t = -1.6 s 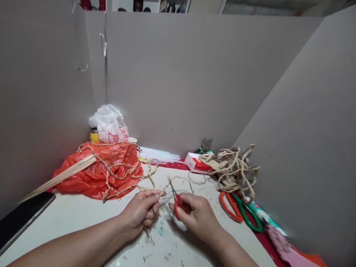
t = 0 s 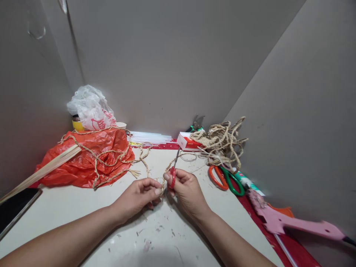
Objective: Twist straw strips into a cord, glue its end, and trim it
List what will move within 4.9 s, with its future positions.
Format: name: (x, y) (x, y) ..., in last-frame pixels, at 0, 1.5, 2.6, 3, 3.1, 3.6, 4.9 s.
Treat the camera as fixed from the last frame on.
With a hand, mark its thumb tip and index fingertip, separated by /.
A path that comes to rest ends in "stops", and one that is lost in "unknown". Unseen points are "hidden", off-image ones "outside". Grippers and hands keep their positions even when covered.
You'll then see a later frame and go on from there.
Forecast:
small red-handled scissors: (174, 170) (157, 181) (160, 179) (169, 169) (169, 168) (181, 163) (161, 177)
thin twisted straw cord: (163, 185) (149, 173) (150, 173) (154, 177) (158, 178) (164, 181) (148, 169)
left hand: (162, 191)/(162, 191) (150, 173)/(149, 170) (149, 173)/(149, 169) (152, 176)/(152, 172) (156, 181)/(157, 177) (161, 189)/(162, 189) (151, 177)/(150, 171)
right hand: (163, 176)/(167, 182) (162, 188)/(168, 189) (164, 185)/(168, 189) (163, 175)/(171, 187) (162, 174)/(168, 185) (172, 167)/(174, 176) (164, 185)/(170, 190)

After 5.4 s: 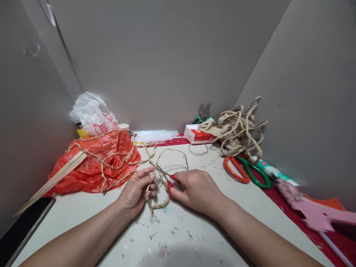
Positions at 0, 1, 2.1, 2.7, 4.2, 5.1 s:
small red-handled scissors: (167, 178) (167, 178) (164, 179) (174, 169) (169, 180) (167, 184)
thin twisted straw cord: (156, 171) (156, 172) (153, 169) (162, 179) (147, 178) (149, 173)
left hand: (156, 177)/(154, 170) (154, 176)/(154, 170) (154, 176)/(151, 169) (162, 184)/(160, 176) (149, 176)/(153, 174) (152, 175)/(153, 178)
right hand: (173, 186)/(180, 188) (174, 185)/(181, 190) (172, 185)/(176, 190) (167, 171)/(173, 184) (171, 187)/(180, 193) (175, 191)/(182, 196)

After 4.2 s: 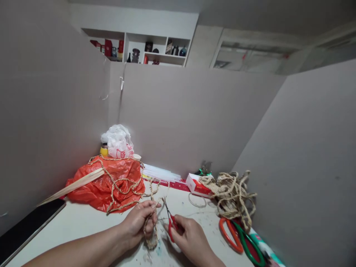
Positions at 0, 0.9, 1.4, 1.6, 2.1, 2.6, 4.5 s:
small red-handled scissors: (170, 217) (167, 220) (167, 220) (167, 220) (178, 204) (198, 199) (171, 219)
thin twisted straw cord: (154, 208) (157, 203) (157, 203) (157, 204) (167, 212) (174, 214) hidden
left hand: (158, 206)/(159, 206) (159, 206)/(158, 210) (161, 207)/(160, 210) (160, 207)/(159, 209) (166, 215)/(167, 217) (169, 217)/(168, 220) unknown
right hand: (171, 225)/(178, 234) (173, 230)/(179, 238) (172, 231)/(179, 240) (172, 229)/(179, 239) (175, 207)/(171, 216) (189, 199)/(188, 206) (177, 229)/(184, 233)

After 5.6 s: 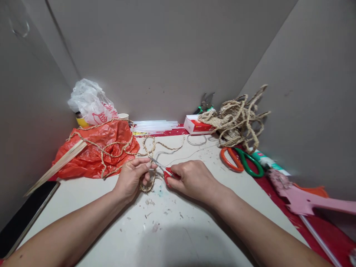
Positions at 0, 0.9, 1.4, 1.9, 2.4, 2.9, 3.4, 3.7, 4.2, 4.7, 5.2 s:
small red-handled scissors: (165, 171) (164, 167) (174, 153) (177, 152) (190, 143) (191, 143) (184, 151) (184, 149) (162, 171) stops
thin twisted straw cord: (151, 160) (151, 157) (164, 166) (163, 166) (165, 164) (168, 168) (164, 170) (157, 165) (149, 159) stops
left hand: (153, 163)/(151, 161) (151, 162)/(150, 161) (159, 170)/(162, 171) (160, 171)/(163, 175) (161, 174)/(159, 168) (165, 177)/(165, 174) (162, 172)/(170, 177) (157, 167)/(159, 172) (149, 163)/(151, 165) (150, 162)/(150, 160) (152, 163)/(149, 161)
right hand: (170, 176)/(178, 181) (171, 172)/(177, 181) (165, 160)/(168, 170) (166, 160)/(165, 164) (178, 150)/(175, 155) (179, 149)/(180, 155) (171, 160)/(176, 167) (173, 156)/(182, 167) (167, 176)/(173, 177) stops

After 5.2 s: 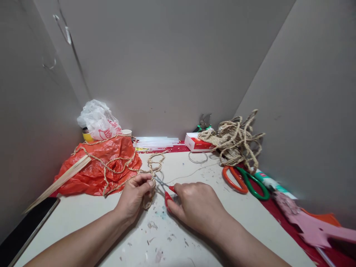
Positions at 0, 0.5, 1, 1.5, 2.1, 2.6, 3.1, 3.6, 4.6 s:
left hand: (155, 181)/(152, 179) (156, 184)/(153, 179) (155, 183)/(152, 178) (156, 183)/(152, 177) (154, 182)/(150, 178) (154, 181)/(149, 178) (155, 182)/(150, 180) (156, 184)/(150, 176) (156, 184)/(148, 172)

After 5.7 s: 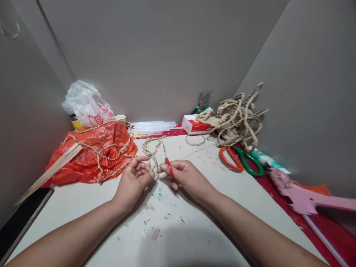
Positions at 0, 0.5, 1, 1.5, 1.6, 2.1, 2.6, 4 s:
small red-handled scissors: (167, 161) (170, 158) (169, 160) (161, 170) stops
thin twisted straw cord: (155, 170) (161, 172) (162, 173) (150, 164) stops
left hand: (156, 172)/(148, 160) (162, 181)/(158, 173) (159, 174)/(159, 177) (149, 166)/(149, 166) (148, 164)/(148, 165) stops
right hand: (161, 167)/(170, 178) (163, 166)/(169, 174) (160, 166)/(166, 173) (166, 179)/(171, 178) (166, 179)/(171, 177) (166, 177)/(172, 178) stops

